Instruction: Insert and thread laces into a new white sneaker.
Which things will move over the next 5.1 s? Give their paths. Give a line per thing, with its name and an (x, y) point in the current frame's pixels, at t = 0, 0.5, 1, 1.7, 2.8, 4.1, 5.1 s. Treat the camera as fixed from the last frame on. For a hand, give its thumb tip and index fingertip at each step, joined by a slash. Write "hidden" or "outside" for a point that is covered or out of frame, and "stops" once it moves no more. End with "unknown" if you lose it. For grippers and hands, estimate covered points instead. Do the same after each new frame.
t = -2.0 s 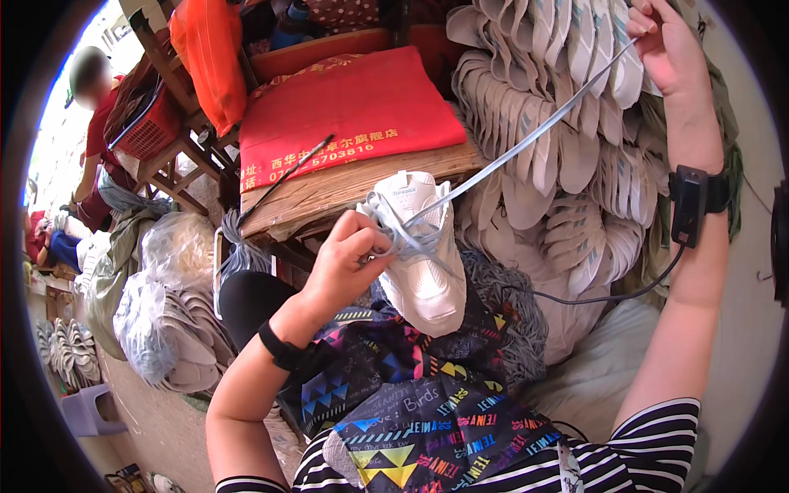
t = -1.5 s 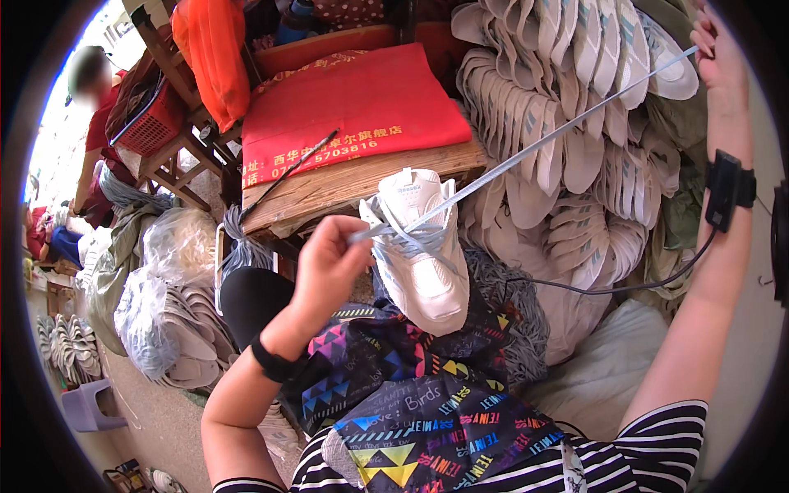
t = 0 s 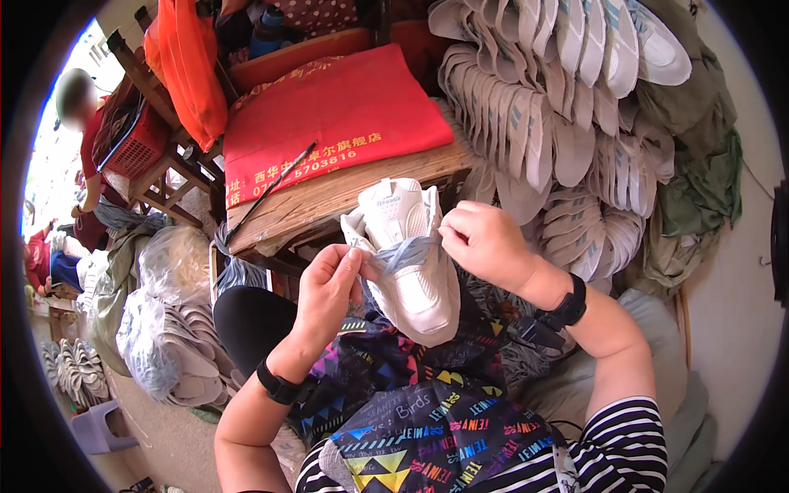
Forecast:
light blue shoelace: (403, 254) (402, 256) (402, 255) (396, 256) (383, 262) (395, 257) (409, 254)
left hand: (356, 252)/(368, 258) (365, 262)/(371, 277) (358, 256)/(355, 235) (381, 217)/(383, 228) (332, 244)/(337, 238) (368, 246)/(362, 243) (385, 235)/(380, 236)
right hand: (448, 231)/(454, 233) (451, 229)/(444, 219) (444, 233)/(434, 218) (408, 208)/(418, 213) (402, 233)/(399, 221) (319, 152)/(320, 139) (419, 217)/(421, 209)

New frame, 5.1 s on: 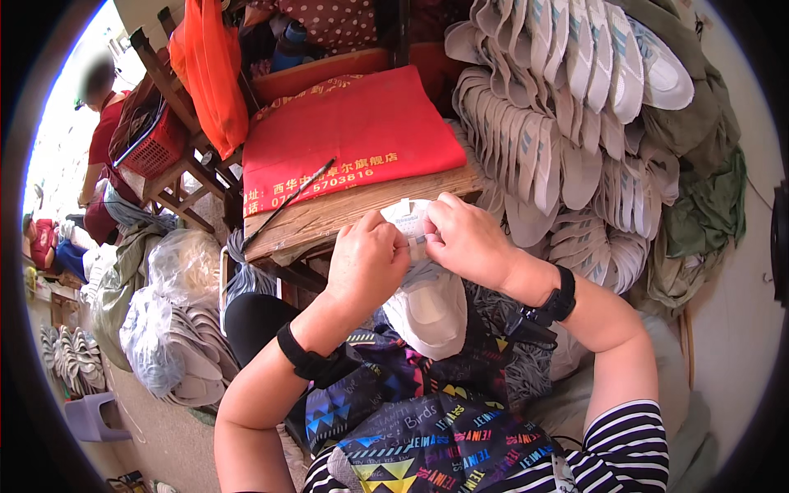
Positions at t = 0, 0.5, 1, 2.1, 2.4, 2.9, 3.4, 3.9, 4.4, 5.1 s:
left hand: (399, 250)/(393, 250) (394, 250)/(390, 246) (385, 239)/(382, 233) (381, 297)/(378, 286) (371, 295)/(368, 288) (373, 250)/(356, 267) (375, 249)/(359, 242) (376, 248)/(372, 241) (310, 257)/(309, 258) (301, 266)/(301, 263)
right hand: (432, 234)/(434, 227) (430, 248)/(433, 238) (429, 242)/(433, 233) (450, 229)/(451, 218) (439, 236)/(445, 226) (458, 235)/(465, 226) (531, 168)/(534, 165) (424, 254)/(436, 247) (442, 258)/(443, 250) (445, 248)/(446, 242)

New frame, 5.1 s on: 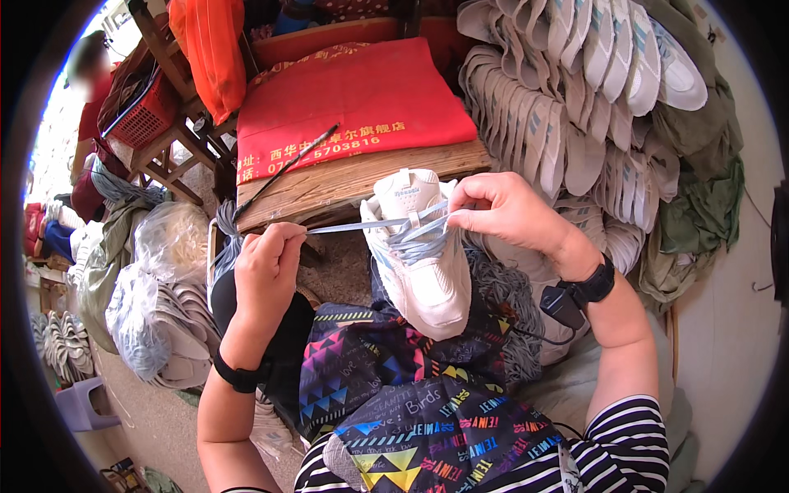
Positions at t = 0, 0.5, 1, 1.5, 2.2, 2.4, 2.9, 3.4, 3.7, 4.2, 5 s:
left hand: (298, 239)/(298, 236) (260, 230)/(260, 225) (392, 230)/(389, 219) (398, 224)/(385, 229) (382, 233)/(374, 223) (370, 230)/(362, 218) (382, 231)/(384, 219) (337, 208)/(333, 239) (309, 222)/(316, 244) (164, 249)/(170, 240) (341, 222)/(352, 221)
right hand: (454, 224)/(454, 219) (450, 210)/(450, 200) (437, 209)/(442, 198) (431, 219)/(442, 220) (423, 242)/(425, 248) (438, 213)/(445, 209) (429, 218)/(435, 215) (436, 206)/(440, 203) (468, 210)/(467, 213) (548, 195)/(540, 193) (464, 213)/(458, 212)

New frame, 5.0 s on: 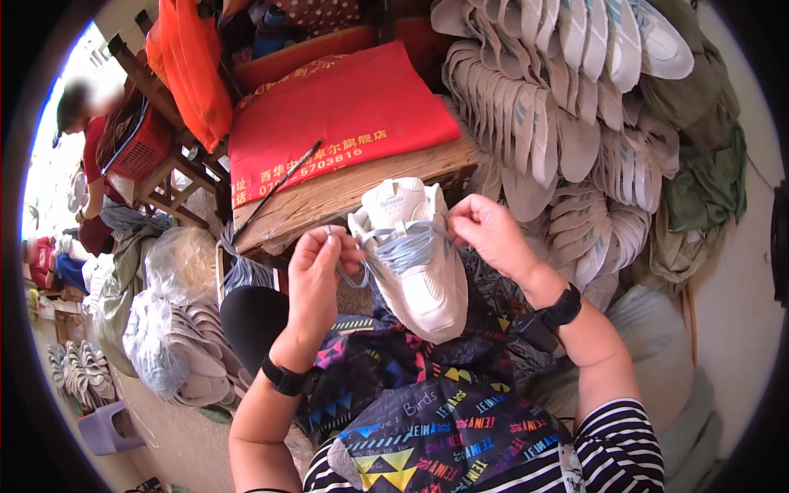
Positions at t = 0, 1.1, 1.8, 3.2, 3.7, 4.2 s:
white sneaker: (413, 260) (411, 260) (414, 260) (394, 274) (412, 259) (413, 258)
light blue shoelace: (407, 245) (406, 245) (407, 247) (381, 256) (406, 245) (406, 246)
left hand: (333, 235)/(344, 233) (359, 246)/(354, 238) (374, 243)/(370, 244) (326, 158)/(339, 146) (323, 238)/(330, 226) (349, 244)/(352, 234)
right hand: (455, 214)/(449, 213) (447, 219)/(435, 200) (428, 227)/(441, 222) (352, 183)/(338, 173) (448, 188)/(443, 187) (456, 217)/(456, 209)

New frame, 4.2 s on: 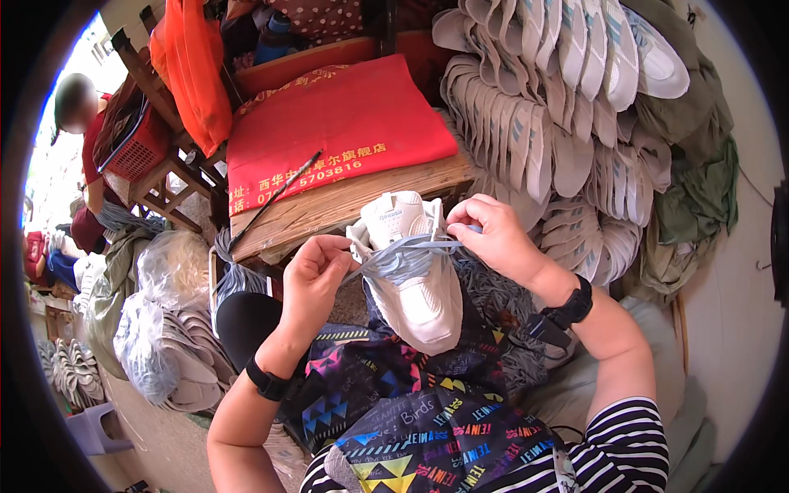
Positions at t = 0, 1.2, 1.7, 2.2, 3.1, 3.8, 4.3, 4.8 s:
left hand: (347, 255)/(350, 246) (264, 225)/(266, 211) (375, 262)/(368, 252) (359, 257)/(351, 259) (333, 260)/(333, 255) (303, 247)/(315, 230) (368, 241)/(361, 234) (315, 244)/(331, 242)
right hand: (452, 231)/(452, 224) (505, 152)/(506, 153) (469, 175)/(468, 174) (530, 124)/(527, 127) (585, 86)/(578, 86) (454, 212)/(458, 212) (444, 227)/(451, 221) (442, 228)/(434, 216)

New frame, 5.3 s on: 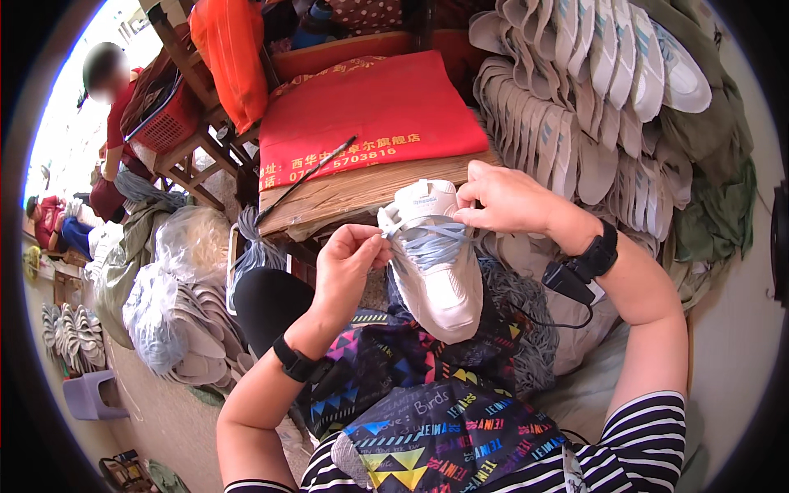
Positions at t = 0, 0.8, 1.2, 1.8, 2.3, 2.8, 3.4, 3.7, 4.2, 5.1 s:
left hand: (377, 237)/(379, 234) (388, 236)/(384, 233) (392, 233)/(393, 210) (423, 212)/(426, 199) (365, 184)/(374, 188) (354, 208)/(359, 213) (370, 236)/(376, 244) (373, 237)/(375, 255) (379, 230)/(377, 219) (367, 210)/(375, 212)
right hand: (460, 218)/(470, 209) (404, 228)/(403, 223) (405, 229)/(402, 226) (391, 182)/(386, 180) (436, 159)/(428, 167) (484, 189)/(481, 182) (479, 212)/(479, 202) (468, 208)/(467, 195) (474, 212)/(460, 200) (457, 186)/(451, 203)

